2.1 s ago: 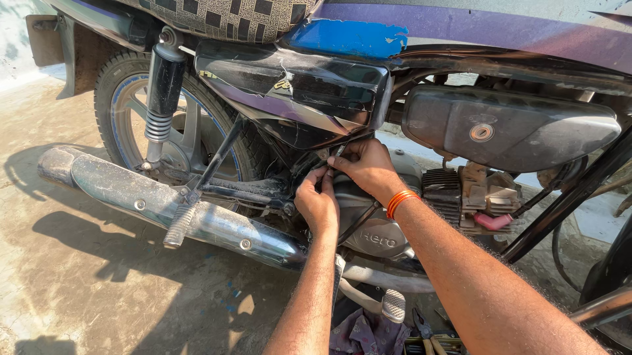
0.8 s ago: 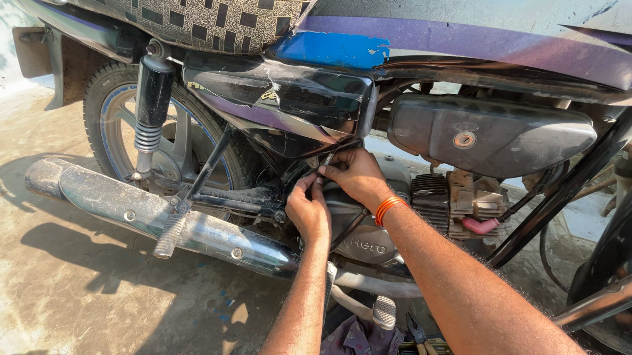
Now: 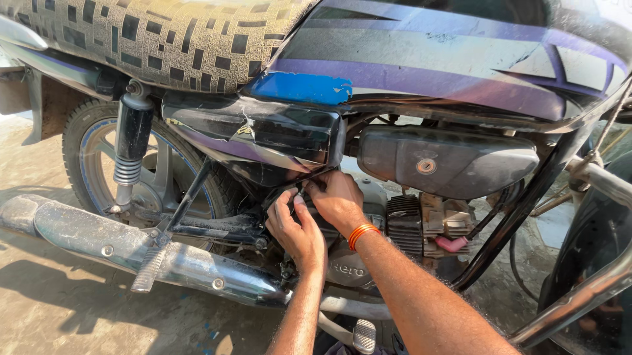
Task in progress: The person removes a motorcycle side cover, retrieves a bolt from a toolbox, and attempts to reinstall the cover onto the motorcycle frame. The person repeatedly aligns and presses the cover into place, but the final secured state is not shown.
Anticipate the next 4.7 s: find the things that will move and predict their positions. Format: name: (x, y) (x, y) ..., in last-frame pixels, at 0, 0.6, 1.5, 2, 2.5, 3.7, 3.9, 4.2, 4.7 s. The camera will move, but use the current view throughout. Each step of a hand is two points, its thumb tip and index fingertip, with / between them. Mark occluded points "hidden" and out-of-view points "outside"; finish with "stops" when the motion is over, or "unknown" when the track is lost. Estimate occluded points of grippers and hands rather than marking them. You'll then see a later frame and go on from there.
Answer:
left hand: (299, 200)/(294, 193) (323, 198)/(312, 191) (439, 212)/(426, 149) (439, 182)/(426, 157) (449, 175)/(433, 138) (432, 277)/(422, 233) (444, 335)/(430, 299) outside/(419, 337) (433, 352)/(420, 331)
right hand: (305, 183)/(311, 184) (313, 182)/(321, 182) (462, 191)/(464, 145) (563, 200)/(534, 143) (561, 186)/(543, 142) (448, 300)/(434, 274) (439, 326)/(427, 294) outside/(424, 335) (420, 339)/(425, 335)

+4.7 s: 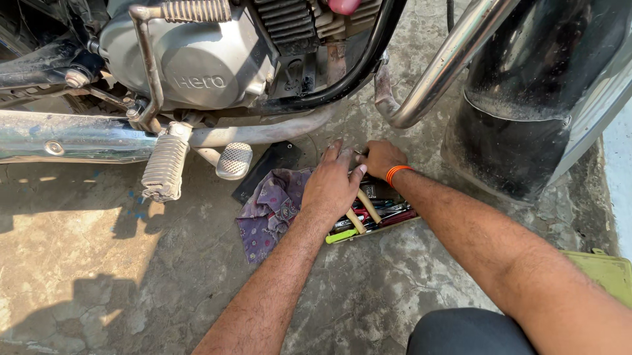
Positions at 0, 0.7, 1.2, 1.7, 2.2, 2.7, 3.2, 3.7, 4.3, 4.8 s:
keys with black leather fob: hidden (335, 236) hidden outside outside outside outside outside outside outside
left hand: (363, 167)/(350, 147) (319, 54)/(330, 45) unknown
right hand: (361, 157)/(369, 152) (341, 213)/(323, 188) unknown

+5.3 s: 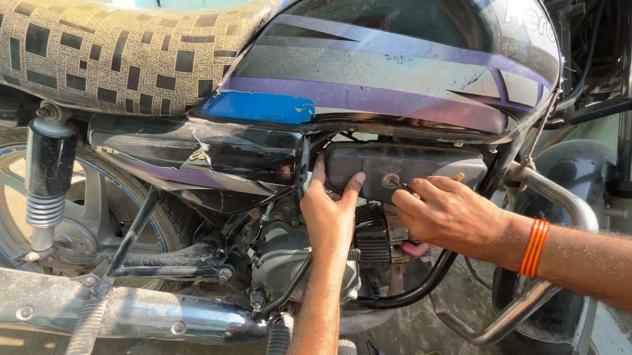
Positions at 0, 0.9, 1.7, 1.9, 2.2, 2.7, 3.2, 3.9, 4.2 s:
dark grey lockable side cover: (403, 170) (406, 182) (440, 225) (444, 225) (429, 250) (420, 255) (397, 279) stops
keys with black leather fob: (413, 189) (392, 218) (429, 272) (439, 286) stops
left hand: (365, 174)/(327, 153) (364, 187)/(333, 162) (417, 263)/(382, 251) (423, 272)/(387, 264) (428, 275)/(390, 262) (409, 294)/(361, 267) (422, 338)/(421, 337) outside (346, 352)/(342, 354)
right hand: (425, 214)/(426, 214) (389, 195)/(393, 191) (434, 261)/(439, 246) (474, 245)/(478, 233) (447, 189)/(442, 183) (431, 234)/(432, 212) (437, 304)/(439, 286) outside/(399, 354) outside/(369, 354)

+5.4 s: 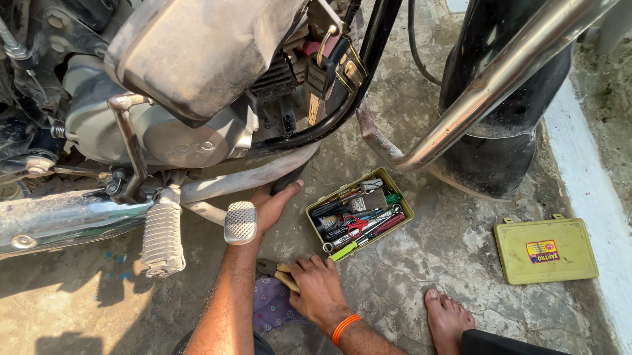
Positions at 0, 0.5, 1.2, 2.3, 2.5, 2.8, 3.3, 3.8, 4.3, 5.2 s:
black tool pouch with snap flap: (286, 181) (299, 177) (314, 185) (328, 203) (329, 202) (331, 205) (331, 204) (335, 200) (318, 186) (307, 191)
pliers with cream handles: (281, 273) (301, 283) stops
small red-handled scissors: (354, 228) (354, 228) (354, 228) (354, 228) (354, 228) (354, 228) (354, 231) (355, 235) (356, 238) (368, 210)
dark metal tubular socket wrench: hidden hidden (399, 180) (374, 181) (374, 177) (363, 180) (357, 187) hidden hidden hidden
left hand: (300, 183)/(281, 171) (308, 190)/(291, 182) (313, 218)/(287, 167) (319, 237)/(305, 178) (320, 236)/(308, 180) (322, 236)/(317, 182) (329, 232)/(323, 181) (331, 229)/(323, 180) (318, 214)/(298, 164) (306, 216)/(286, 178)
right hand: (297, 294)/(291, 269) (341, 216)/(334, 201) (385, 177)/(397, 167) (364, 185)/(382, 183) (368, 180)/(382, 168) (362, 183)/(368, 159) (350, 194)/(351, 172) (344, 191)/(347, 190) (354, 242)/(347, 223) (375, 210)/(379, 187)

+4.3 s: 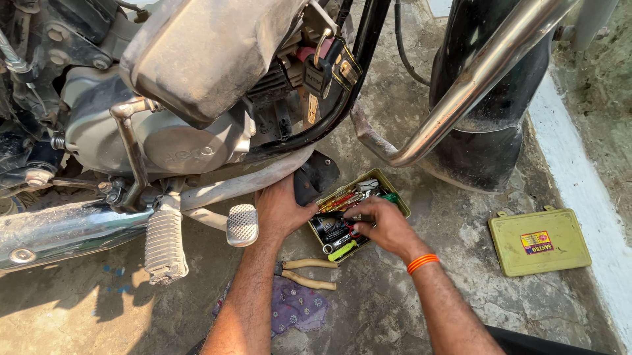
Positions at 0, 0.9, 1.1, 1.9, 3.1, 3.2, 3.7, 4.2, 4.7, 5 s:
black tool pouch with snap flap: (314, 177) (302, 184) (303, 185) (306, 185) (321, 194) (325, 196) (318, 200) (317, 199) (326, 197) (325, 189)
small red-handled scissors: (354, 229) (370, 204) (367, 210) (210, 185) stops
lime green handled screwdriver: (342, 250) (342, 250) (342, 250) (344, 209) (315, 236) stops
left hand: (315, 208)/(292, 161) (303, 210)/(282, 176) (304, 210)/(281, 173) (305, 212)/(283, 172) (325, 224)/(309, 181) (327, 225)/(307, 178) (329, 227)/(307, 182) (337, 227)/(307, 185) (341, 226)/(311, 182) (309, 177)/(301, 158)
right hand: (352, 232)/(344, 215) (370, 201)/(373, 179) (374, 221)/(368, 190) (363, 225)/(344, 214) (327, 191)/(331, 165) (340, 188)/(347, 164) (326, 197)/(331, 179) (320, 209)/(317, 189) (341, 207)/(340, 195) (337, 195)/(329, 177)

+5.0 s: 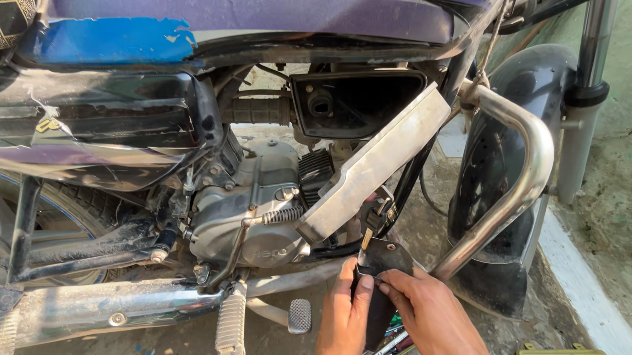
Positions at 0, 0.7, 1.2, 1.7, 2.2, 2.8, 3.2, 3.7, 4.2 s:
black tool pouch with snap flap: (380, 286) (371, 168) (307, 88) (319, 107) (264, 141) (298, 133) (400, 11) (370, 76) (336, 90)
left hand: (370, 276)/(359, 257) (349, 190)/(364, 172) (260, 117)/(283, 166) (291, 153)/(312, 166) (261, 125)/(265, 106) (300, 159)/(259, 112) (294, 140)/(267, 111) (350, 204)/(329, 152) (346, 212)/(337, 155)
right hand: (390, 292)/(383, 276) (425, 156)/(409, 139) (342, 71)/(329, 44) (324, 105)/(336, 101) (291, 97)/(282, 62) (335, 155)/(304, 93) (449, 24)/outside (422, 80)/(392, 53) (375, 84)/(335, 78)

